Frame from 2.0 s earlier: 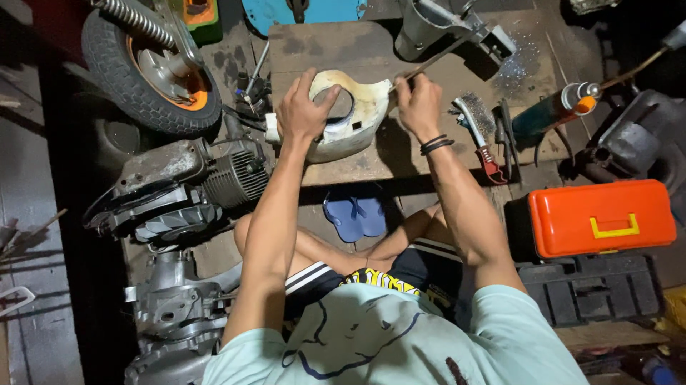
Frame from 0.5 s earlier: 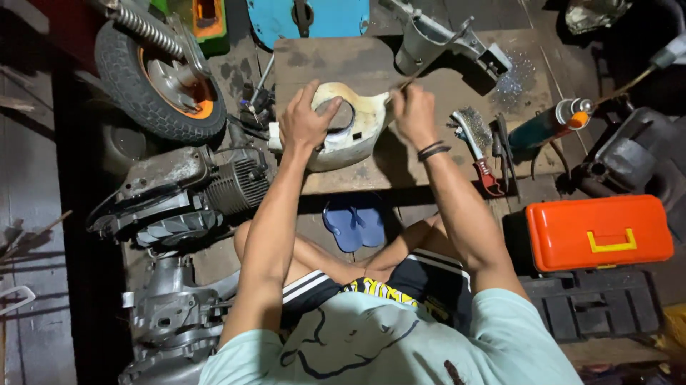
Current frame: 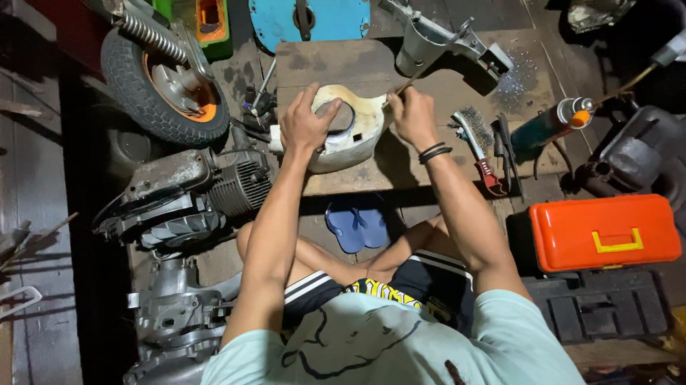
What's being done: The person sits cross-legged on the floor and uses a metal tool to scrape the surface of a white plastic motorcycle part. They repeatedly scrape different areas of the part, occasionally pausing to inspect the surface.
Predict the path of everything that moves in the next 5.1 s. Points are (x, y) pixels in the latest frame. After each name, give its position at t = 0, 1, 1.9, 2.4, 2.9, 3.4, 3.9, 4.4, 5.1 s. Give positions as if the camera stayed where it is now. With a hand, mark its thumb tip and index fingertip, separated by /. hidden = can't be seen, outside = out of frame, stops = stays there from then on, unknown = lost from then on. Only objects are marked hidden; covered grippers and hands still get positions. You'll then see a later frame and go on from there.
long thin metal scraping tool: (424, 68) (428, 68) (428, 74) (427, 68) (419, 72) (416, 73) (419, 70) (421, 69) (443, 77)
right hand: (386, 99)/(392, 103) (388, 98)/(398, 106) (388, 96)/(393, 102) (398, 87)/(404, 92) (389, 95)/(395, 97) (384, 94)/(395, 98) (388, 93)/(396, 93) (384, 97)/(394, 101) (410, 85)/(400, 93)

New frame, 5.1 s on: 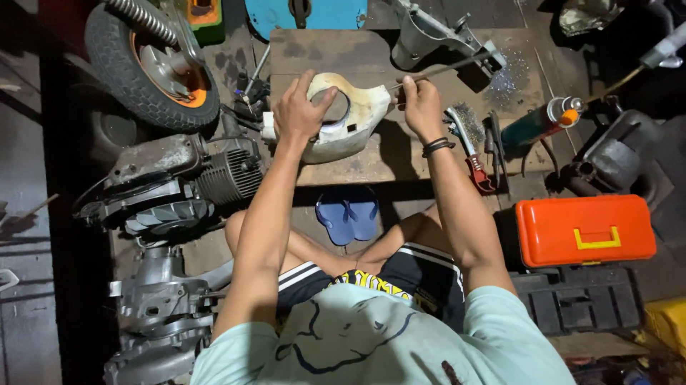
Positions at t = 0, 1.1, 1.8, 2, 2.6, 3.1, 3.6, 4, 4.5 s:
long thin metal scraping tool: (439, 71) (409, 66) (418, 57) (413, 59) (409, 66) (418, 59) (413, 62) (413, 63) (423, 63)
right hand: (407, 77)/(397, 85) (387, 80)/(394, 93) (393, 72)/(392, 79) (389, 77)/(395, 84) (384, 80)/(389, 88) (392, 77)/(395, 83) (387, 86)/(390, 92) (381, 85)/(384, 91) (393, 87)/(395, 94)

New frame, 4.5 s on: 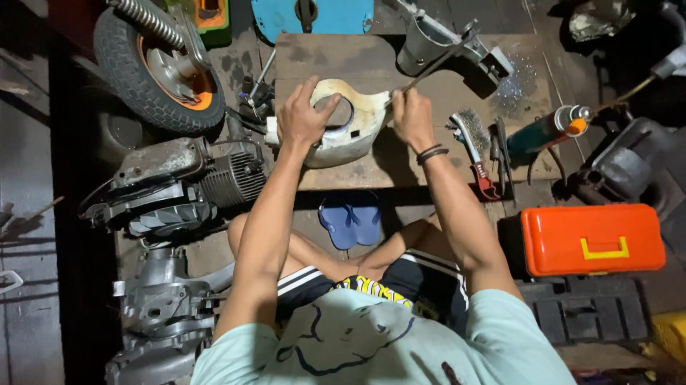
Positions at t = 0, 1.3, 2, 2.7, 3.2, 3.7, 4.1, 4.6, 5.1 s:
long thin metal scraping tool: (429, 70) (434, 77) (433, 71) (438, 78) (439, 78) (433, 79) (432, 77) (436, 79) (444, 93)

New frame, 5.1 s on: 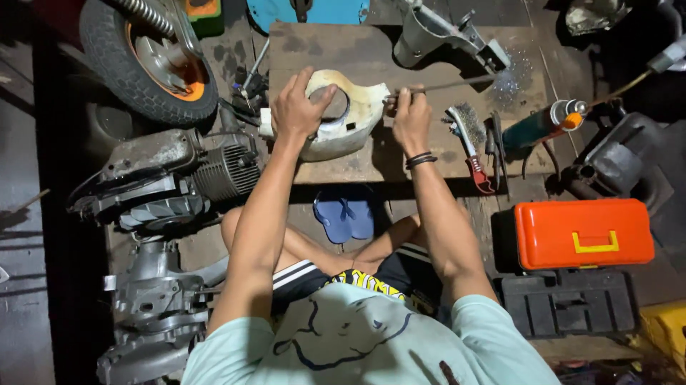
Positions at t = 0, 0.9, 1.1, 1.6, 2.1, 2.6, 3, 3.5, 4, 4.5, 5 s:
long thin metal scraping tool: (442, 86) (435, 71) (429, 70) (428, 75) (427, 145) (404, 145) (406, 163) (389, 127) (423, 164) (421, 160) (418, 160)
left hand: (333, 88)/(314, 69) (339, 89)/(314, 70) (338, 89)/(313, 68) (338, 91)/(314, 71) (334, 88)/(314, 69) (332, 88)/(313, 68) (347, 66)/(329, 46) (351, 71)/(337, 72) (349, 73)/(337, 75) stops
right hand: (405, 89)/(397, 95) (395, 88)/(394, 98) (388, 89)/(386, 98) (380, 90)/(378, 97) (402, 107)/(406, 109) (416, 125)/(411, 109) (400, 119)/(403, 107) (379, 122)/(380, 116) (379, 118)/(384, 114) (376, 114)/(383, 114) (370, 118)/(374, 114)

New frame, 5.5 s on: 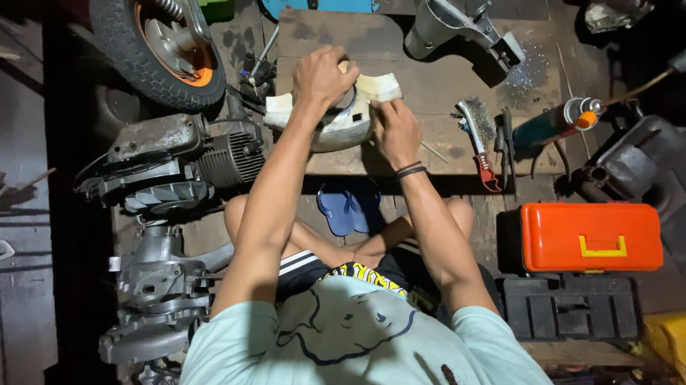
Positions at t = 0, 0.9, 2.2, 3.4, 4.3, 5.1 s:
long thin metal scraping tool: (424, 145) (406, 154) (475, 68) (459, 35) (475, 66) (456, 45)
right hand: (372, 111)/(377, 109) (363, 107)/(362, 100) (412, 76)/(409, 72) (395, 87)/(393, 75) (400, 70)/(403, 64) (449, 80)/(460, 68)

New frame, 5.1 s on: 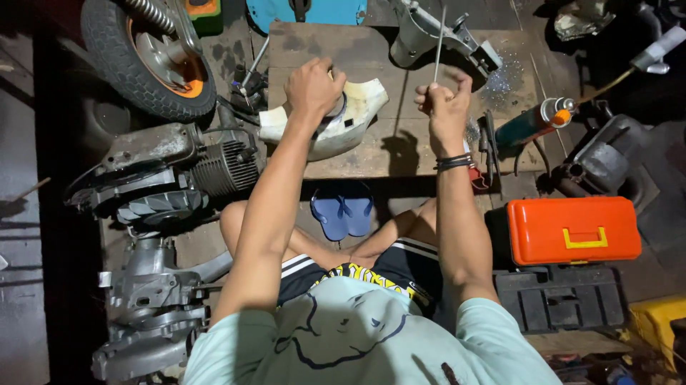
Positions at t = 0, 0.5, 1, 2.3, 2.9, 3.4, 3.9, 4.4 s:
long thin metal scraping tool: (439, 51) (395, 62) (424, 46) (388, 56) (388, 55) (385, 57) (386, 63) (390, 55)
left hand: (337, 73)/(330, 62) (326, 76)/(321, 83) (347, 85)/(325, 90) stops
right hand: (434, 83)/(444, 73) (385, 81)/(387, 79) (390, 65)/(392, 76) (371, 70)/(381, 81) (371, 75)/(377, 75) (368, 80)/(377, 77) (374, 71)/(382, 73) (377, 67)/(386, 73)

